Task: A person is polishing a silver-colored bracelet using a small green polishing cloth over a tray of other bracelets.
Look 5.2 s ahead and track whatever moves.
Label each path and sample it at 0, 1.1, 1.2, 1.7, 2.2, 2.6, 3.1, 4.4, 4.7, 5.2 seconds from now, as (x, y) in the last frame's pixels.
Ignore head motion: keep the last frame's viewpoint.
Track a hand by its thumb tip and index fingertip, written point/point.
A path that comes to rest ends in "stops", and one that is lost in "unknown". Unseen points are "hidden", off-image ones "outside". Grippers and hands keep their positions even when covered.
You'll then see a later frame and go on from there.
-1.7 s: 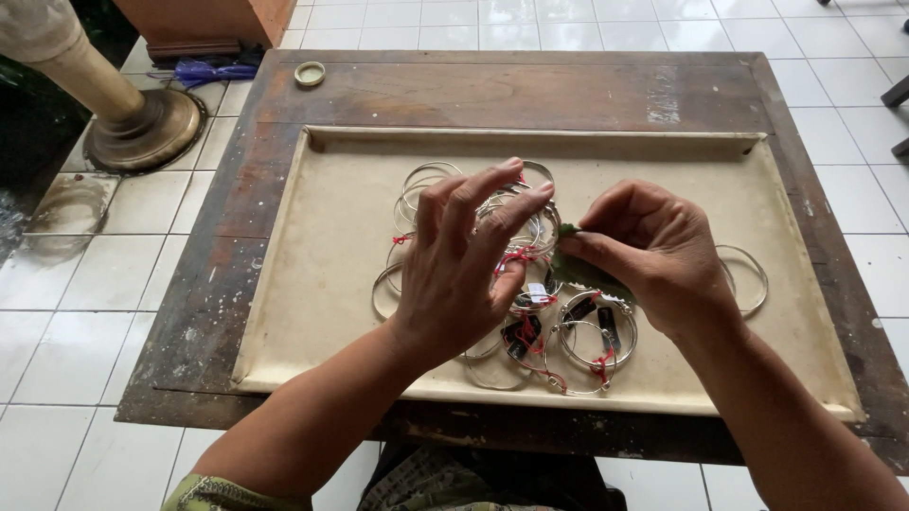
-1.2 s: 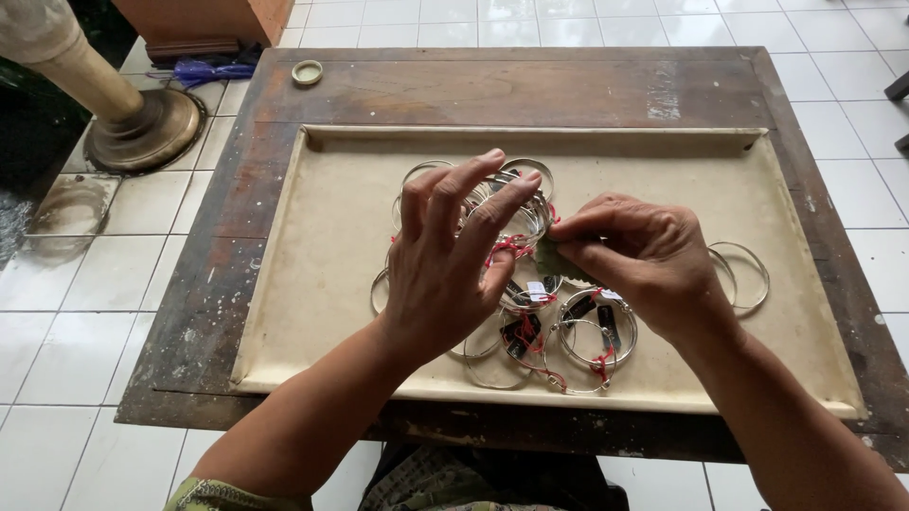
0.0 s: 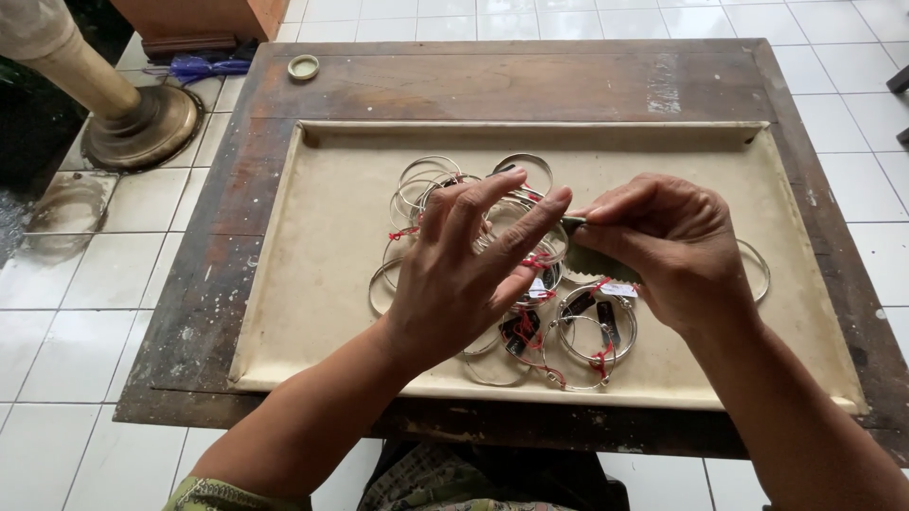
green polishing cloth: (589, 257) (588, 264) (588, 266) (556, 264) (559, 257) (557, 247) (551, 247) (568, 245) (595, 260) (594, 254)
silver bracelet set with red string and tag: (523, 230) (525, 239) (528, 235) (521, 214) (494, 207) (494, 208) (493, 210) (517, 227) (527, 241) (518, 236)
left hand: (535, 242)/(561, 199) (536, 265)/(548, 193) (535, 265)/(555, 192) (507, 218)/(522, 159) (486, 196)/(482, 148) (492, 202)/(484, 154) (508, 216)/(494, 170) (508, 228)/(520, 207) (528, 240)/(529, 232) (515, 240)/(517, 234)
right hand: (584, 237)/(597, 217) (576, 244)/(587, 231) (578, 247)/(585, 234) (555, 263)/(563, 254) (556, 248)/(566, 235) (561, 241)/(573, 237) (554, 241)/(565, 236) (551, 242)/(558, 219) (550, 248)/(552, 244) (562, 246)/(563, 244)

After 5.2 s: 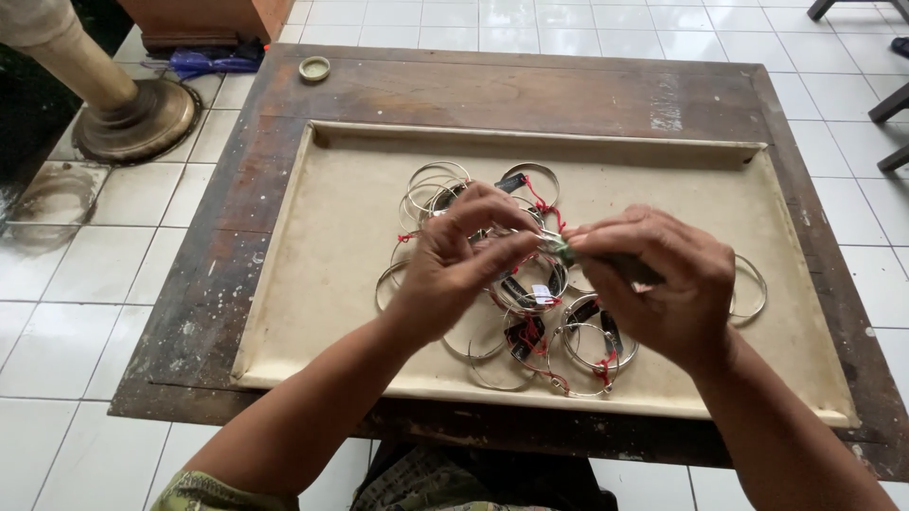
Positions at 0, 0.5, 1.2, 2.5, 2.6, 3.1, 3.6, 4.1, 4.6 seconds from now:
green polishing cloth: (608, 261) (591, 250) (607, 238) (598, 263) (595, 264) (600, 268) (613, 243) (587, 270) (576, 283)
silver bracelet set with red string and tag: (534, 241) (533, 211) (501, 204) (515, 214) (516, 214) (516, 223) (548, 233) (538, 248) (527, 265)
left hand: (531, 245)/(532, 239) (483, 192)/(533, 176) (480, 187)/(490, 163) (520, 221)/(507, 178) (516, 219)/(504, 175) (542, 246)/(521, 183) (510, 218)/(543, 194) (533, 238)/(560, 195) (514, 226)/(543, 182)
right hand: (576, 253)/(578, 250) (585, 244)/(567, 237) (592, 234)/(609, 222) (567, 244)/(576, 244) (569, 251)/(570, 246) (574, 255)/(568, 226) (601, 245)/(589, 236) (567, 276)/(547, 266) (563, 284)/(543, 270)

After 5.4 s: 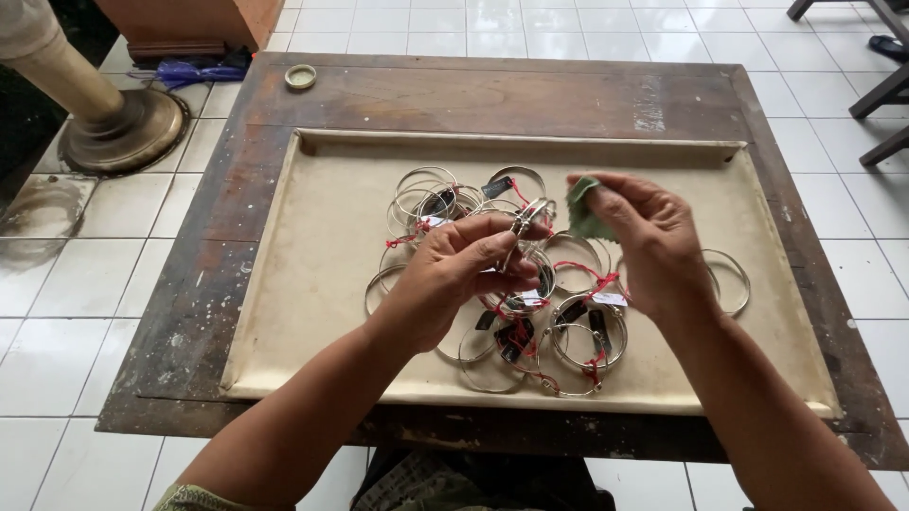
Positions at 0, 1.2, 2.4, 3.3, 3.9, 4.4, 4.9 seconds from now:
green polishing cloth: (585, 209) (517, 219) (552, 230) (572, 222) (544, 259) (573, 217) (546, 235)
silver bracelet set with red string and tag: (528, 234) (517, 260) (573, 264) (548, 246) (547, 271) (520, 213) (505, 197)
left hand: (513, 235)/(540, 235) (529, 257)/(538, 278) (545, 310)/(539, 296) (521, 243)/(526, 249) (554, 299)/(556, 288) (530, 265)/(523, 253) (524, 246)/(516, 239)
right hand: (594, 193)/(578, 181) (545, 253)/(519, 234) (549, 235)/(545, 211) (586, 221)/(579, 232) (561, 256)/(554, 285) (588, 236)/(575, 207) (550, 265)/(532, 214)

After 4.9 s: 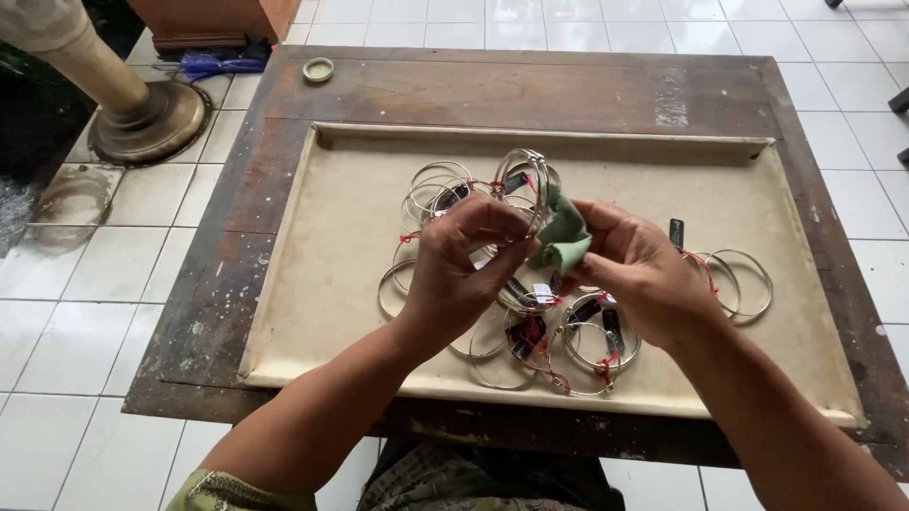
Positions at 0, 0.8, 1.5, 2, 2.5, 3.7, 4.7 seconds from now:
green polishing cloth: (561, 231) (554, 264) (601, 252) (584, 261) (587, 224) (549, 227) (555, 225)
silver bracelet set with red string and tag: (520, 193) (542, 213) (561, 240) (556, 215) (559, 228) (547, 274) (560, 273)
left hand: (538, 242)/(530, 235) (551, 265)/(541, 258) (569, 291)/(572, 285) (535, 260)/(521, 180) (521, 235)/(540, 220) (558, 275)/(561, 283) (559, 276)/(565, 275)
right hand: (564, 261)/(547, 210) (573, 267)/(552, 252) (607, 249)/(577, 247) (601, 268)/(563, 254) (601, 228)/(577, 212) (577, 256)/(560, 245) (582, 248)/(560, 243)

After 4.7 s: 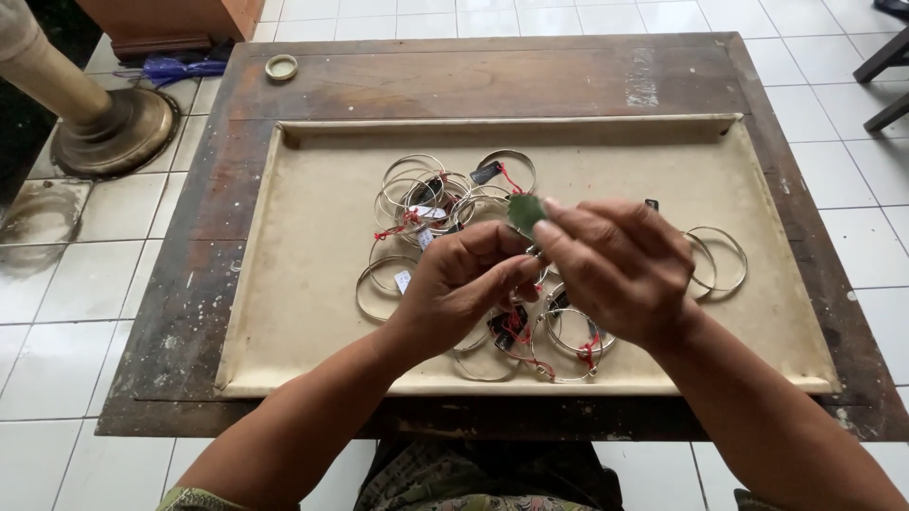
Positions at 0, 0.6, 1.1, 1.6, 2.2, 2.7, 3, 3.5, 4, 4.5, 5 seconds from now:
green polishing cloth: (527, 214) (541, 193) (530, 201) (546, 186) (506, 266) (513, 255) (502, 259) (542, 207) (562, 204) (526, 254) (541, 199)
silver bracelet set with red string and tag: (535, 263) (542, 239) (528, 251) (537, 238) (506, 245) (490, 224) (482, 218) (469, 209) (494, 227) (506, 238) (540, 237)
left hand: (534, 265)/(541, 264) (528, 259)/(544, 255) (518, 247)/(533, 256) (515, 243)/(537, 261) (505, 235)/(503, 256) (503, 223)/(505, 168) (495, 227)/(488, 165) (491, 228)/(451, 151) (479, 261)/(504, 165) (520, 257)/(518, 176) (512, 244)/(538, 229)
right hand: (556, 236)/(533, 232) (568, 199)/(560, 195) (545, 220)/(527, 208) (557, 204)/(545, 186) (522, 265)/(513, 259) (520, 247)/(517, 261) (512, 259)/(500, 263) (554, 205)/(547, 194) (586, 201)/(571, 185) (535, 252)/(513, 257) (550, 208)/(529, 201)

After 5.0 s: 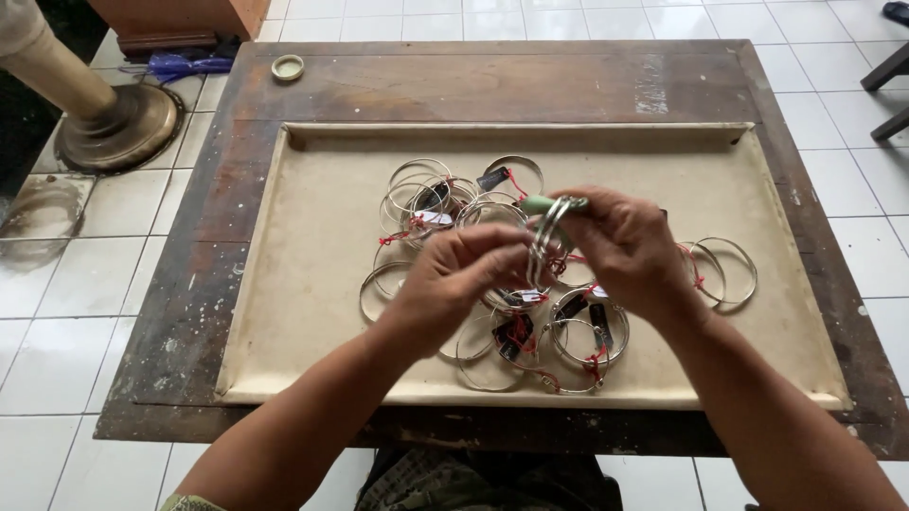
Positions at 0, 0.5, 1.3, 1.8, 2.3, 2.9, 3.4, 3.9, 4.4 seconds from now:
green polishing cloth: (551, 206) (551, 202) (544, 210) (546, 225) (545, 208) (537, 223) (563, 191) (554, 194) (542, 217)
silver bracelet set with red string and tag: (548, 244) (553, 230) (544, 239) (537, 257) (553, 250) (542, 260) (564, 242) (551, 252) (535, 263)
left hand: (521, 251)/(548, 237) (534, 263)/(551, 240) (522, 257)/(533, 246) (530, 266)/(539, 260) (538, 263)/(550, 274) (538, 268)/(531, 283) (541, 271)/(562, 285) (538, 272)/(543, 294) (539, 269)/(548, 299)
right hand: (560, 216)/(538, 207) (566, 207)/(546, 194) (555, 222)/(541, 195) (551, 228)/(534, 200) (575, 216)/(549, 188) (548, 233)/(539, 207) (578, 207)/(556, 184) (567, 222)/(539, 189) (535, 255)/(518, 224)

